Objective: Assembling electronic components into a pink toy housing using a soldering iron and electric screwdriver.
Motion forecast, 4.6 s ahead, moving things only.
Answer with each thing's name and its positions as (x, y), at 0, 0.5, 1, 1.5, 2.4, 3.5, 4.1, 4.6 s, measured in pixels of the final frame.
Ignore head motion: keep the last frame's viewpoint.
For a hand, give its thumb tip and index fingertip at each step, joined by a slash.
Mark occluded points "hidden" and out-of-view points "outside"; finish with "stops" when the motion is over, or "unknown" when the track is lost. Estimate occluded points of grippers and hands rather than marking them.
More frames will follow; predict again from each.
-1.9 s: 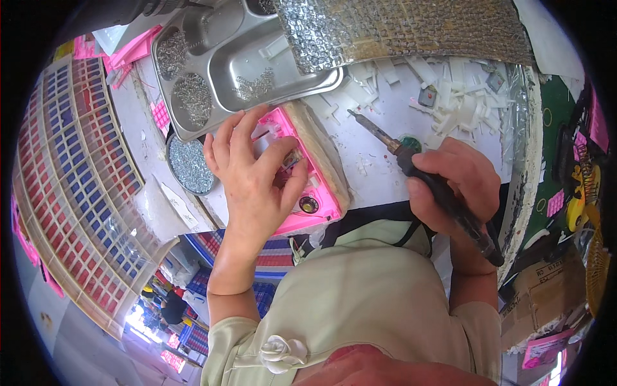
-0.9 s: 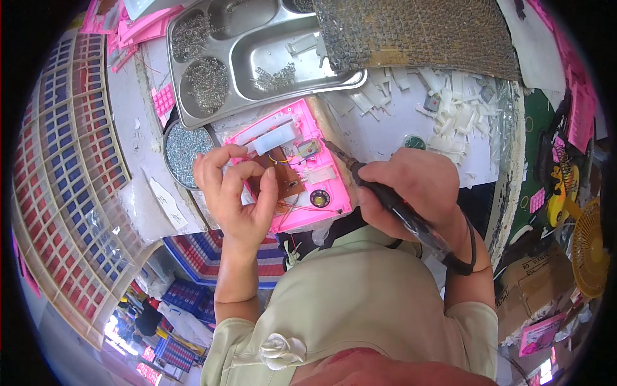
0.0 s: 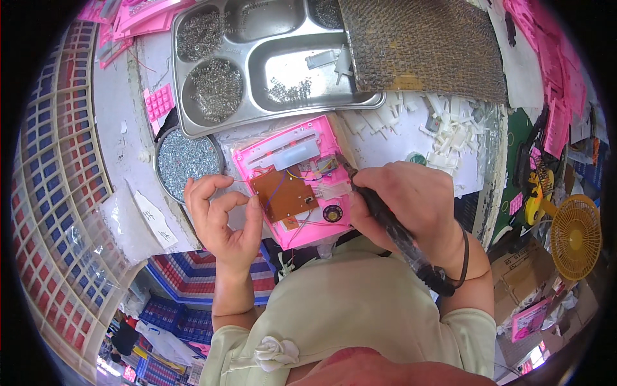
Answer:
black soldering iron: (380, 211) (430, 201) (455, 201) (458, 189) (441, 191) (326, 155) (320, 161) (312, 182)
thin blue wire: (278, 183) (278, 183) hidden hidden (298, 167) (292, 163) (293, 168) (294, 178)
left hand: (251, 199)/(243, 200) (258, 203)/(249, 204) (284, 205)/(279, 200) (234, 191)/(208, 169) (296, 172)/(290, 167) (295, 173)/(293, 165) (294, 172)/(296, 167) (290, 179)/(296, 173)
right hand: (361, 194)/(367, 185) (407, 198)/(424, 181) (438, 200)/(454, 195) (443, 193)/(464, 185) (422, 200)/(448, 175) (299, 166)/(294, 131) (301, 177)/(292, 141) (306, 186)/(290, 174)

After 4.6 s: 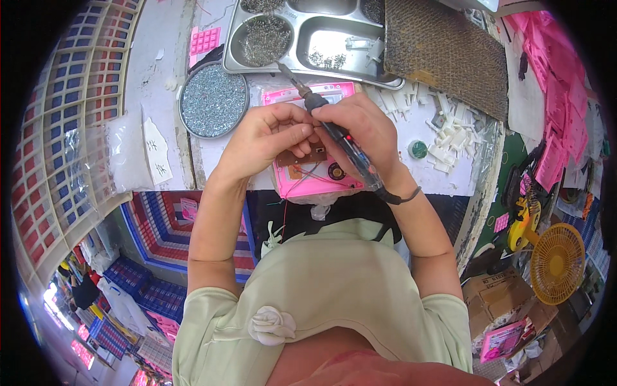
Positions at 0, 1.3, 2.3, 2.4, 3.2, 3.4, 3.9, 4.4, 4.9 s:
black soldering iron: (332, 126) (346, 123) (381, 165) (381, 165) (383, 167) (383, 167) (378, 163) (373, 160) (373, 159)
thin blue wire: (313, 126) (318, 121) hidden hidden (311, 114) (311, 114) (300, 124) stops
right hand: (323, 134)/(318, 109) (320, 131)/(332, 100) (360, 162)/(371, 147) (360, 162)/(370, 147) (366, 162)/(372, 152) (368, 161)/(374, 151) (359, 163)/(371, 145) (358, 157)/(362, 143) (362, 155)/(364, 141)

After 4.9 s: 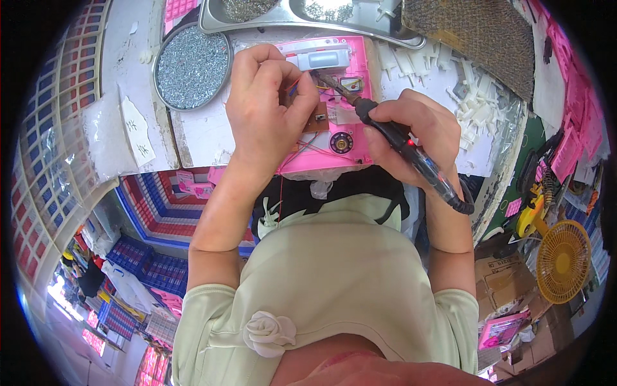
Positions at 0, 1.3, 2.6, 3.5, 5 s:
black soldering iron: (389, 131) (391, 131) (423, 148) (458, 156) (348, 138)
left hand: (303, 74)/(296, 73) (302, 76)/(295, 75) (304, 81)/(293, 78) (333, 113)/(340, 101) (324, 118)/(325, 109)
right hand: (373, 125)/(378, 109) (371, 127)/(380, 109) (402, 144)/(420, 129) (437, 150)/(461, 138) (341, 158)/(326, 136)

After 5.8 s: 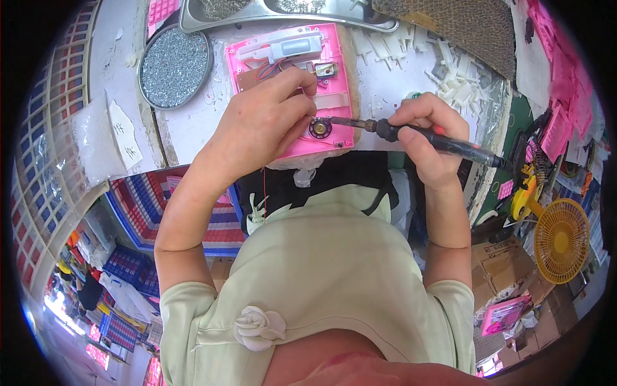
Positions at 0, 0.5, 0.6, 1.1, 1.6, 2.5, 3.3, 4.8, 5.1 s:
black soldering iron: (416, 136) (407, 128) (406, 128) (406, 130) (425, 134) (410, 139) (526, 170) hidden hidden
left hand: (300, 120)/(308, 110) (298, 122)/(310, 110) (300, 122)/(310, 109) (300, 121)/(310, 109) (299, 125)/(313, 112) (303, 125)/(312, 114) (300, 124)/(305, 112) (298, 105)/(311, 81) (309, 98)/(318, 76)
right hand: (399, 129)/(395, 118) (384, 122)/(378, 113) (383, 122)/(377, 113) (381, 125)/(376, 114) (408, 128)/(403, 114) (383, 133)/(381, 119) (532, 171)/(533, 162) (332, 73)/(345, 67) (332, 72)/(346, 70)

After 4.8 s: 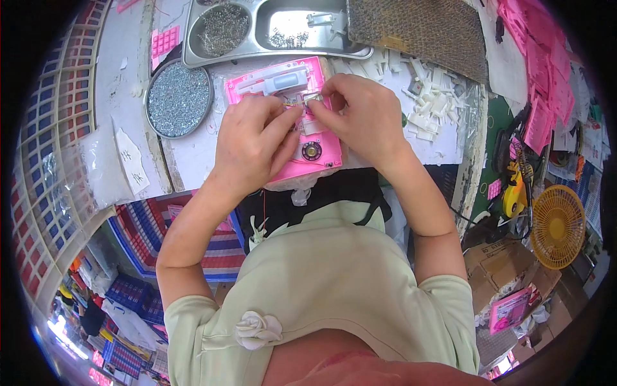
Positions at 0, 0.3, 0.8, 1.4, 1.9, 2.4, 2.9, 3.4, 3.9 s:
pink plastic back cover: hidden hidden hidden hidden hidden hidden (538, 54) (276, 39) (413, 84)
left hand: (290, 132)/(300, 111) (299, 126)/(306, 106) (305, 126)/(317, 101) (298, 110)/(299, 98) (288, 102)/(294, 91) (284, 110)/(294, 94) (264, 91)/(262, 62) (207, 63)/(211, 28) (304, 146)/(306, 117)
right hand: (318, 102)/(329, 95) (318, 101)/(330, 98) (335, 110)/(332, 101) (321, 99)/(328, 100) (305, 101)/(319, 99) (535, 97)/(538, 101) unknown

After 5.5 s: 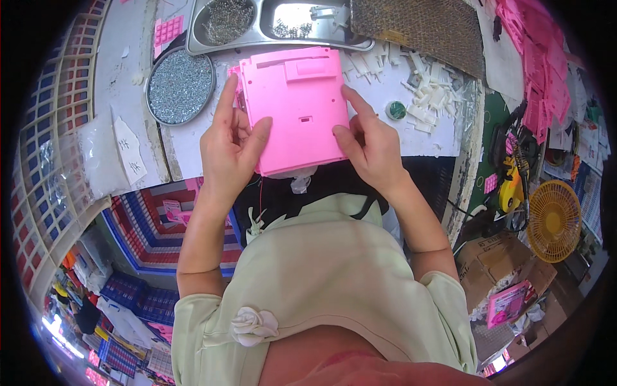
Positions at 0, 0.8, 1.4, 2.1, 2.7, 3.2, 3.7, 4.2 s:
pink plastic back cover: (295, 110) (283, 111) stops
left hand: (264, 120)/(238, 82) (252, 123)/(231, 94) (255, 126)/(235, 101) (187, 103)/(181, 95) (165, 97)/(159, 102) (162, 88)/(159, 100) (233, 98)/(226, 112) (242, 97)/(220, 104)
right hand: (334, 130)/(345, 89) (326, 128)/(329, 95) (330, 90)/(330, 85) (330, 53)/(336, 53) (181, 70)/(181, 68) (283, 18)/(290, 14) (308, 50)/(312, 42) (330, 48)/(333, 39)

